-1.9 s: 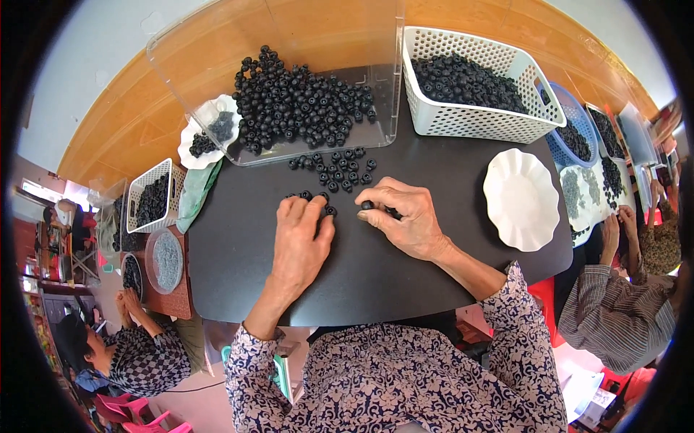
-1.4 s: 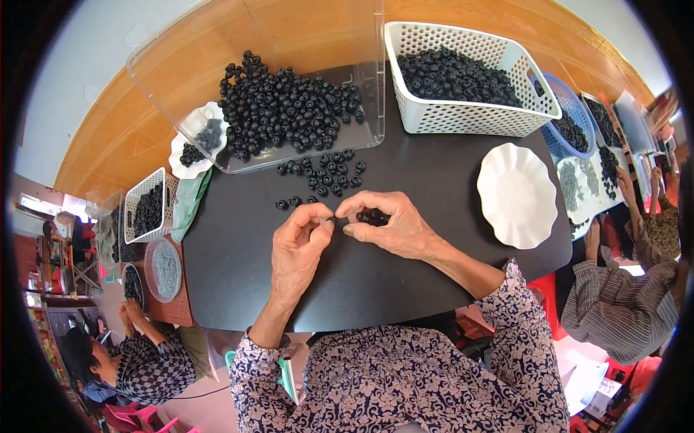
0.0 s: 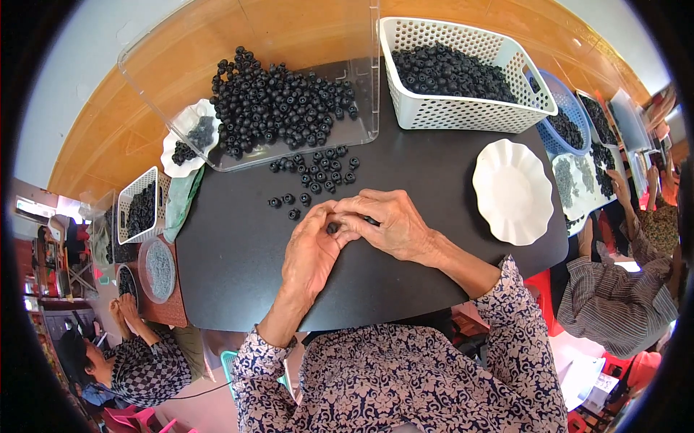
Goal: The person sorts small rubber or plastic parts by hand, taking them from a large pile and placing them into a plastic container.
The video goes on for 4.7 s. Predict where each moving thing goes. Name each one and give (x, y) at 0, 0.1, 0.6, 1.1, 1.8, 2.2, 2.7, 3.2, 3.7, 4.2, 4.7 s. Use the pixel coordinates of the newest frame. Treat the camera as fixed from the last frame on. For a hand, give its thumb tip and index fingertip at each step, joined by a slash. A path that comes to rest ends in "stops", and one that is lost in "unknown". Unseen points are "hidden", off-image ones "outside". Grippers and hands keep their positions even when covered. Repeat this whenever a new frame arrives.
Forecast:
small black round part: (275, 202) (275, 202) (275, 202) (275, 202) (275, 202) (275, 202) (275, 202) (275, 202) (275, 202) (275, 202) (297, 209)
small black round part: (294, 214) (294, 214) (294, 214) (294, 214) (294, 214) (294, 214) (294, 214) (294, 214) (294, 214) (336, 222) (342, 224)
small black round part: (305, 198) (305, 198) (305, 198) (305, 198) (305, 198) (315, 203) (328, 210) (342, 217) hidden hidden hidden
left hand: (318, 209)/(336, 202) (318, 208)/(338, 203) (320, 207)/(346, 198) (339, 219)/(352, 216) (338, 219)/(336, 201) (294, 215)/(296, 196) (307, 203)/(309, 187) (333, 217)/(346, 226) (290, 226)/(284, 211) (327, 225)/(328, 212) (307, 217)/(300, 204)
right hand: (346, 221)/(338, 208) (346, 217)/(340, 206) (347, 234)/(341, 216) (350, 212)/(341, 207) (348, 234)/(340, 213) (345, 222)/(343, 208) (350, 208)/(344, 211) (343, 231)/(334, 208) (349, 219)/(344, 217) (343, 234)/(330, 214) (341, 237)/(337, 222)

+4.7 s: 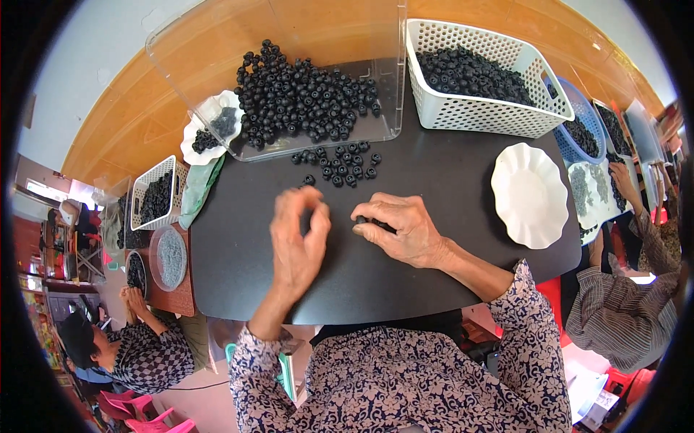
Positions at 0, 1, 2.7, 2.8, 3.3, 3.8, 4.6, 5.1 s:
small black round part: (317, 200) (365, 217) hidden hidden hidden hidden hidden hidden
small black round part: (309, 180) (309, 180) (372, 217) (372, 212) hidden hidden hidden hidden
handful of small black parts: (378, 224) (378, 223) (387, 217) (389, 212) hidden hidden hidden hidden
left hand: (327, 211)/(320, 197) (351, 214)/(368, 215) (347, 196)/(361, 197) (349, 198)/(363, 199) (367, 218)/(370, 213) (358, 202)/(363, 199) (349, 194)/(355, 196) (354, 195)/(358, 199)
right hand: (360, 231)/(356, 216) (363, 226)/(356, 206) (366, 224)/(362, 213) (368, 220)/(365, 210) (425, 91)/(426, 77) (376, 186)/(376, 173) (354, 210)/(346, 189) (379, 172)/(377, 164)

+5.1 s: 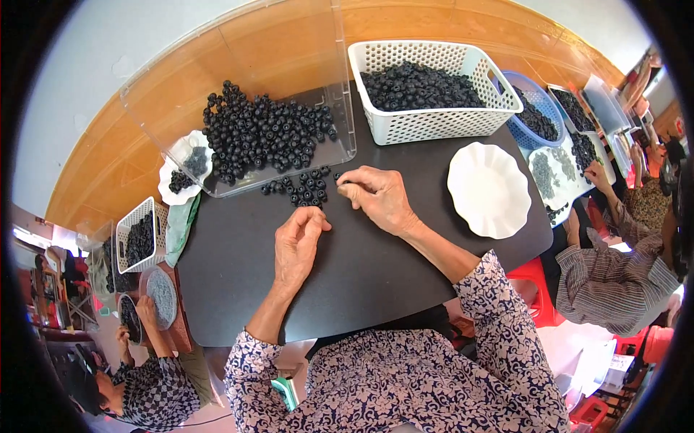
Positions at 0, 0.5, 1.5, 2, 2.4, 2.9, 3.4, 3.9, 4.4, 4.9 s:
handful of small black parts: hidden hidden (363, 199) (365, 190) (364, 192) (363, 195) (357, 204) (355, 207) stops
left hand: (321, 217)/(325, 219) (338, 180)/(337, 173) (333, 190)/(323, 170) (309, 198)/(307, 185) (316, 195)/(316, 180) (325, 192)/(321, 174) (327, 198)/(326, 185) (314, 211)/(309, 202) (321, 206)/(330, 211) (309, 212)/(315, 215)
right hand: (341, 192)/(339, 185) (357, 166)/(353, 171) (340, 210)/(328, 189) (342, 197)/(341, 186) (348, 182)/(346, 192) (336, 206)/(330, 186) (335, 216)/(328, 201) (344, 191)/(339, 195) (330, 226)/(321, 207) (333, 218)/(328, 206)

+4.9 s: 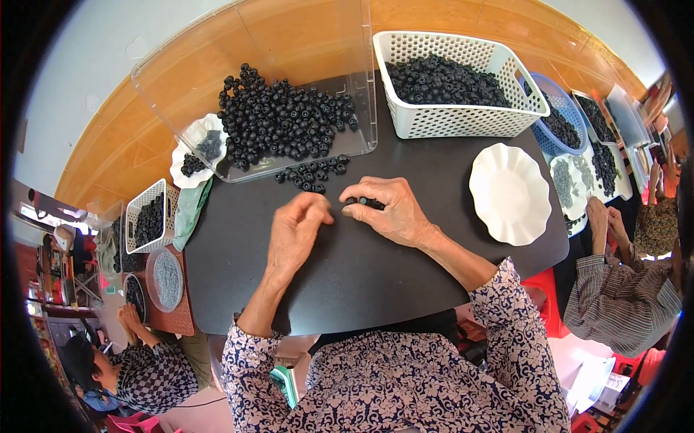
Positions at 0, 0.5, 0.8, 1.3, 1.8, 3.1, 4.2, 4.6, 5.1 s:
handful of small black parts: (369, 202) (384, 189) (372, 201) (366, 210) (366, 204) (368, 196) hidden hidden hidden
left hand: (324, 204)/(330, 207) (325, 199)/(320, 186) (334, 205)/(331, 186) (339, 206)/(338, 189) (307, 192)/(303, 180) (340, 187)/(348, 184) (330, 193)/(339, 195) (305, 178)/(313, 178) (359, 202)/(352, 182)
right hand: (349, 211)/(345, 198) (359, 191)/(358, 195) (349, 217)/(342, 194) (348, 216)/(341, 200) (350, 213)/(345, 199) (349, 205)/(346, 190) (363, 156)/(362, 150) (352, 168)/(348, 165) (367, 158)/(364, 161)

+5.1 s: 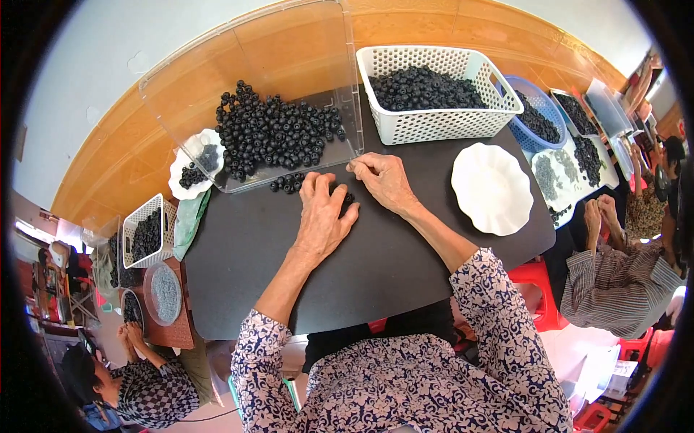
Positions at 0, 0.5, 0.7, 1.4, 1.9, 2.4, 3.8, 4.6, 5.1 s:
handful of small black parts: hidden hidden hidden hidden (344, 198) (344, 202) (371, 189) hidden hidden
left hand: (350, 206)/(343, 187) (329, 188)/(333, 185) (328, 191)/(340, 186) (347, 208)/(343, 196) (323, 190)/(334, 197) (327, 191)/(340, 203) (311, 192)/(313, 181) (343, 198)/(340, 182) (342, 202)/(340, 185)
right hand: (356, 164)/(353, 168) (346, 196)/(335, 176) (339, 205)/(331, 180) (356, 168)/(350, 172) (338, 208)/(329, 189) (335, 210)/(329, 190) (350, 189)/(346, 187) (347, 179)/(345, 202) (342, 186)/(347, 208)

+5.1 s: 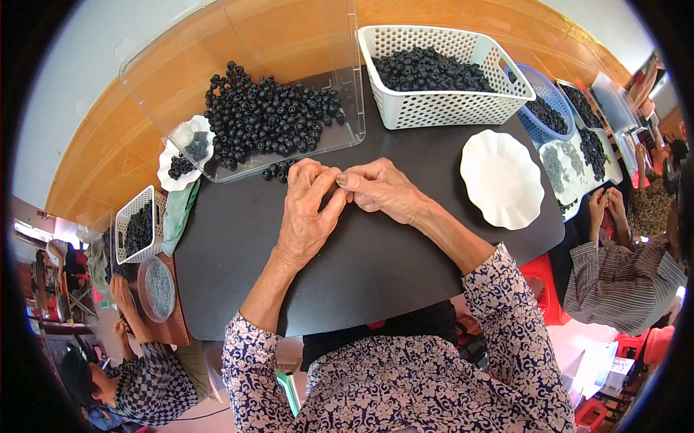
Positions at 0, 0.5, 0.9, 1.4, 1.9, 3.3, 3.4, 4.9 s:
handful of small black parts: hidden hidden (370, 195) (354, 193) (338, 190) (350, 199) stops
left hand: (341, 191)/(339, 173) (297, 183)/(293, 172) (312, 189)/(310, 175) (336, 197)/(334, 178) (286, 206)/(286, 191) (331, 197)/(329, 190) (332, 197)/(329, 190) (325, 196)/(322, 177)
right hand: (341, 174)/(346, 198) (352, 161)/(343, 177) (344, 169)/(338, 180) (334, 179)/(331, 196) (337, 179)/(331, 192) (336, 207)/(325, 193) stops

